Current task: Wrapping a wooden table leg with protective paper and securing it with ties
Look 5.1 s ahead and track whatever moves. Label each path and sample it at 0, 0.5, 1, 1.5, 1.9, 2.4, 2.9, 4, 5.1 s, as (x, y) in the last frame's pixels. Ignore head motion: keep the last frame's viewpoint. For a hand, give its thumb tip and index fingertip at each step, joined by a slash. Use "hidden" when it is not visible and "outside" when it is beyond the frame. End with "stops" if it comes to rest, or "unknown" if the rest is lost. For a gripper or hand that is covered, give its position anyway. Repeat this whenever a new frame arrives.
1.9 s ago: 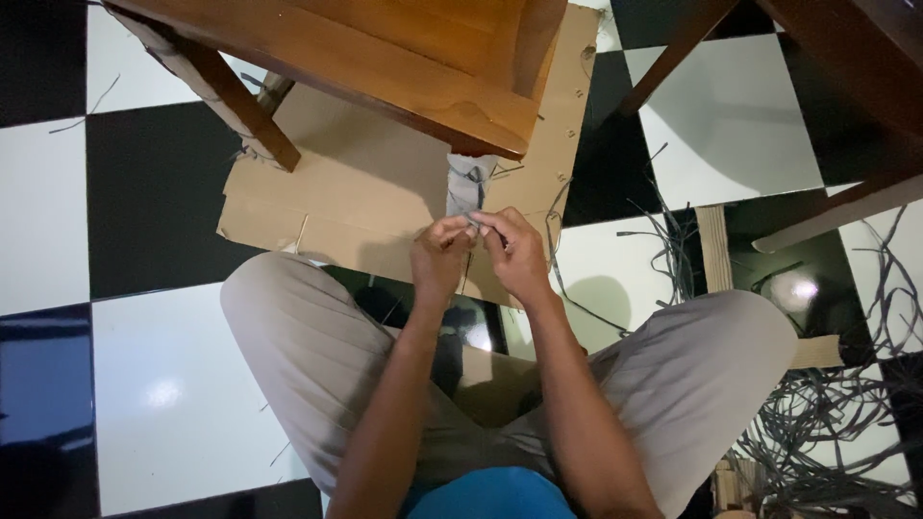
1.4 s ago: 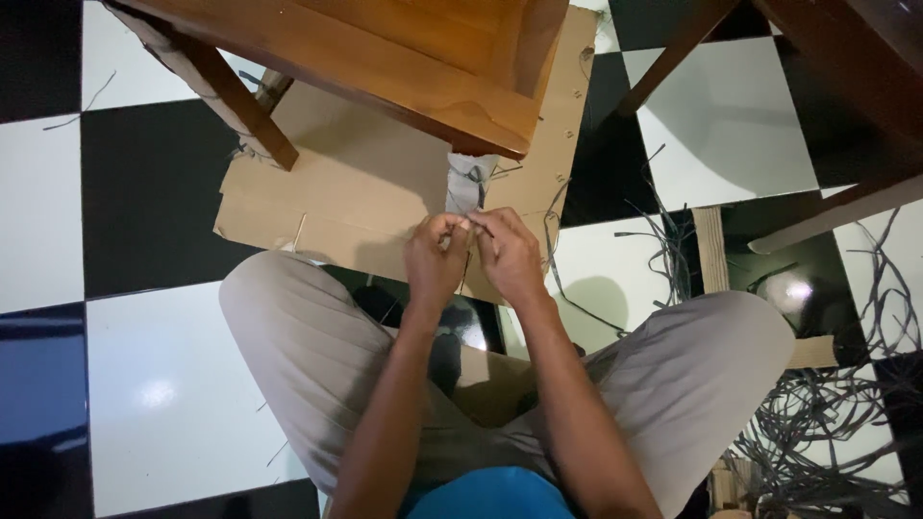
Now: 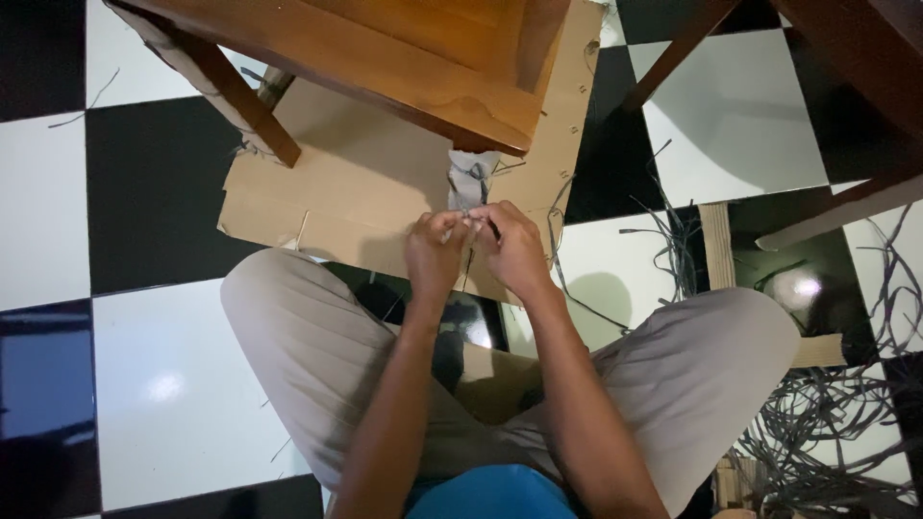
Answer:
left hand: (464, 223)/(461, 217) (468, 218)/(468, 224) (450, 213)/(453, 219) (444, 212)/(446, 216) (453, 226)/(451, 225) (474, 225)/(474, 222) (473, 203)/(470, 209) (467, 212)/(468, 212) (466, 195)/(467, 189)
right hand: (480, 225)/(471, 216) (495, 221)/(492, 196) (500, 207)/(494, 201) (507, 209)/(504, 204) (490, 219)/(488, 206) (478, 222)/(471, 210) (477, 218)/(471, 213) (482, 218)/(478, 206) (480, 221)/(477, 222)

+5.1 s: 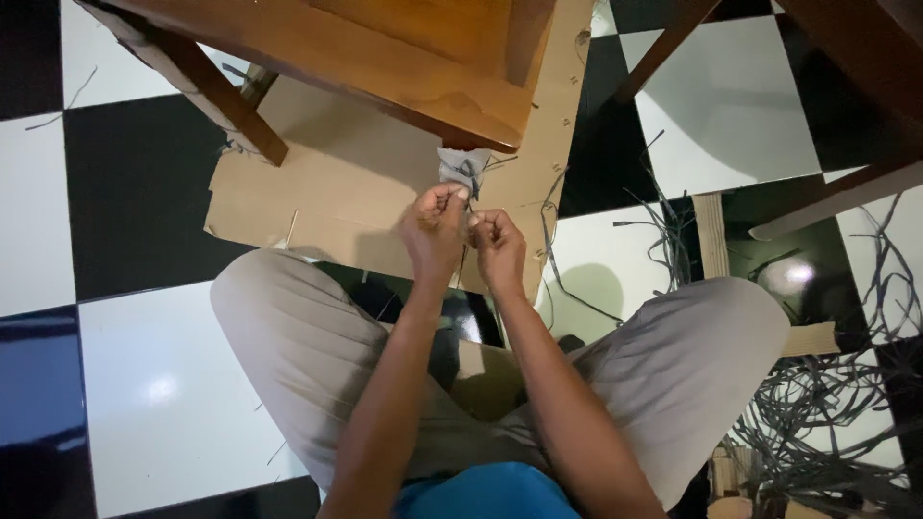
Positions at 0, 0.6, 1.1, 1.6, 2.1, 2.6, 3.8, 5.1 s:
dark grey tie strip: (555, 272) (555, 272) (555, 272) (559, 271) (553, 278) (506, 265) (494, 189) (460, 216)
left hand: (459, 195)/(460, 189) (462, 197)/(458, 188) (480, 230)/(480, 218) (506, 275)/(506, 269) (520, 284)/(522, 277) (502, 254)/(501, 256) (435, 180)/(457, 189) (445, 220)/(436, 220)
right hand: (474, 221)/(471, 222) (468, 231)/(465, 233) (484, 247)/(477, 241) (529, 270)/(538, 267) (545, 288)/(545, 277) (510, 271)/(503, 267) (494, 190)/(489, 183) (497, 216)/(493, 210)

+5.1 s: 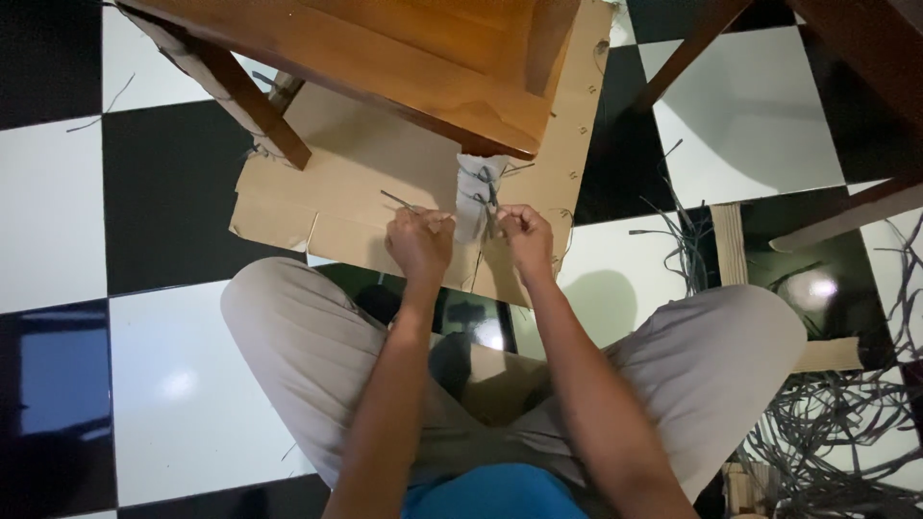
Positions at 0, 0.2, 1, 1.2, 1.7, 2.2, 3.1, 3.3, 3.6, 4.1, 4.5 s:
dark grey tie strip: (464, 218) (478, 226) (475, 238) (474, 237) (479, 241) (482, 241) (480, 239) stops
left hand: (451, 222)/(442, 222) (453, 227)/(448, 227) (467, 232)/(469, 237) (468, 231)/(469, 237) (474, 238)/(471, 239) (471, 238)/(470, 233) (472, 242)/(475, 243) (463, 240)/(468, 239) (464, 252)/(464, 251) (454, 257)/(460, 254) (461, 239)/(461, 237)
right hand: (502, 218)/(498, 212) (493, 226)/(491, 222) (486, 229)/(479, 232) (482, 232)/(478, 232) (481, 230)/(479, 233) (481, 244)/(482, 235) (489, 248)/(486, 245) (488, 241)/(488, 243) (482, 242)/(487, 251) (481, 241)/(475, 238) (475, 239)/(473, 237)

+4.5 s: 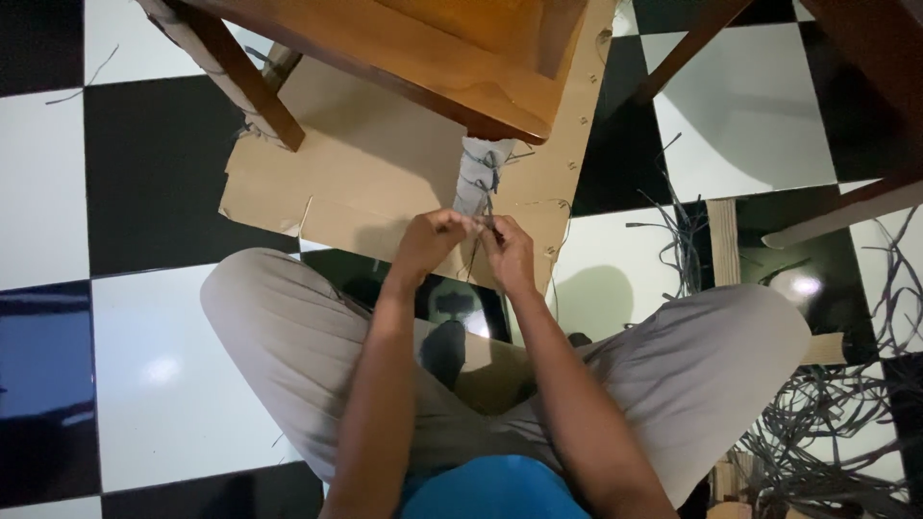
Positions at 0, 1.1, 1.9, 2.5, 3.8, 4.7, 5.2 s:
left hand: (467, 228)/(467, 226) (470, 225)/(473, 221) (449, 210)/(447, 220) (450, 204)/(451, 206) (447, 209)/(450, 214) (479, 218)/(482, 221) (474, 207)/(477, 208)
right hand: (481, 229)/(478, 227) (483, 226)/(479, 221) (509, 219)/(503, 212) (511, 216)/(506, 214) (505, 215)/(506, 209) (485, 218)/(486, 214) (488, 218)/(479, 215)

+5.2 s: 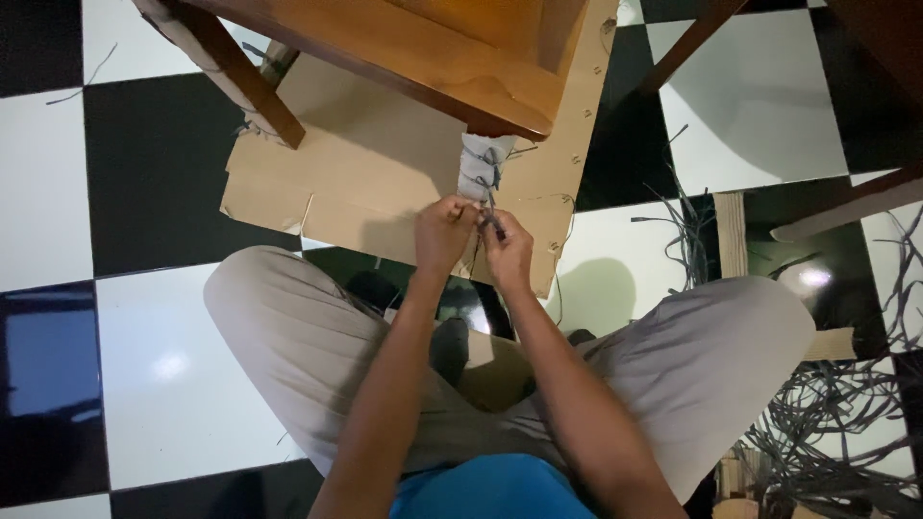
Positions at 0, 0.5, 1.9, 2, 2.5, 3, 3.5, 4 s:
left hand: (474, 208)/(477, 209) (468, 204)/(477, 208) (468, 209)/(471, 206) (464, 208)/(468, 205) (461, 196)/(466, 192) (468, 195)/(474, 191) (476, 200)/(481, 195) (474, 203)/(480, 199)
right hand: (487, 219)/(479, 216) (486, 215)/(491, 211) (482, 218)/(480, 213) (480, 218)/(478, 212) (484, 216)/(491, 213) (488, 225)/(488, 223) (484, 228)/(482, 231) (482, 234)/(482, 241)

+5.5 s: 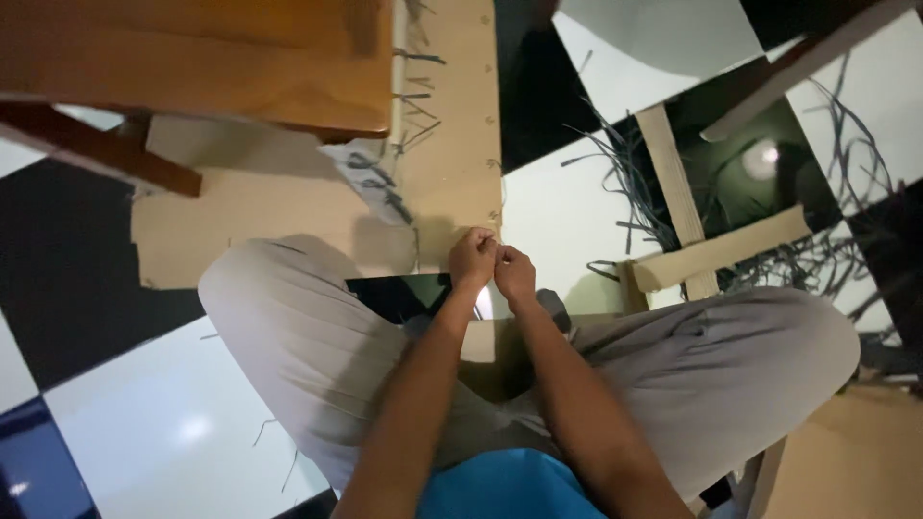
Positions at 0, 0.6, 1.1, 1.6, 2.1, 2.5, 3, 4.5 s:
dark grey tie strip: (600, 268) (606, 265) (596, 261) (519, 239) (451, 236) (437, 229) (429, 241) (443, 195)
left hand: (492, 241)/(493, 236) (531, 257)/(530, 257) (530, 256)/(528, 257) (503, 237)/(504, 241) (448, 231)/(448, 229) (439, 240)/(440, 240) (439, 251)/(443, 251) (354, 196)/(366, 200)
right hand: (496, 253)/(491, 260) (576, 276)/(588, 270) (559, 275)/(564, 263) (507, 254)/(499, 251) (462, 268)/(459, 268) (458, 241)/(451, 236) (442, 233)/(437, 237) (457, 202)/(457, 205)

